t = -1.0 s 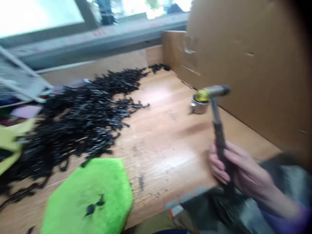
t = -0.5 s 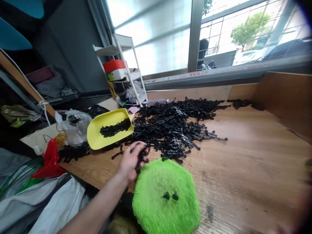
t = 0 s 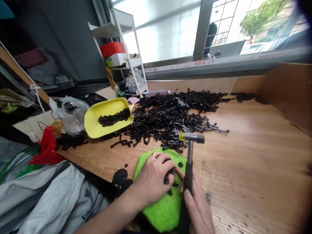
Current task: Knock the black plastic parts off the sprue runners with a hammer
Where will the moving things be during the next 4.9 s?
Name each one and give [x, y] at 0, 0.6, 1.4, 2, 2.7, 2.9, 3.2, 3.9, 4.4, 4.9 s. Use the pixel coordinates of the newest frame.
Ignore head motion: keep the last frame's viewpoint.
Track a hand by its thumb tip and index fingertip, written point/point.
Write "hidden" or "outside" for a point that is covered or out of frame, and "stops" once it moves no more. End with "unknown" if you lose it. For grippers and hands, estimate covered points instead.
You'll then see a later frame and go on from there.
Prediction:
small hammer with yellow tip and black handle: hidden [186, 175] [202, 173] [206, 177] [199, 177] [199, 176] [199, 175] [197, 175] stops
handful of small black plastic parts: [169, 174] [166, 172] [166, 169] [168, 172] [169, 178] [166, 181] stops
left hand: [170, 173]/[177, 169] [172, 174]/[175, 161] [191, 212]/[186, 165] [192, 222]/[191, 172] [183, 219]/[188, 176] [158, 179]/[166, 156] [157, 173]/[163, 154] [134, 185]/[143, 183] [139, 169]/[146, 169] [139, 184]/[140, 189]

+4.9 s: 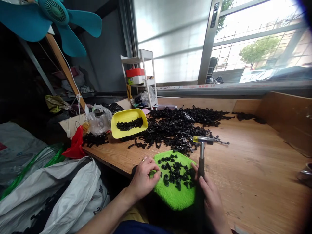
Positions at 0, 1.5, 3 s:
small hammer with yellow tip and black handle: [201, 168] [202, 169] [212, 170]
left hand: [158, 171]/[159, 175] [167, 188]/[170, 188] [140, 141]/[133, 142]
right hand: [201, 178]/[196, 165] [201, 177]/[197, 164] [211, 180]/[203, 166]

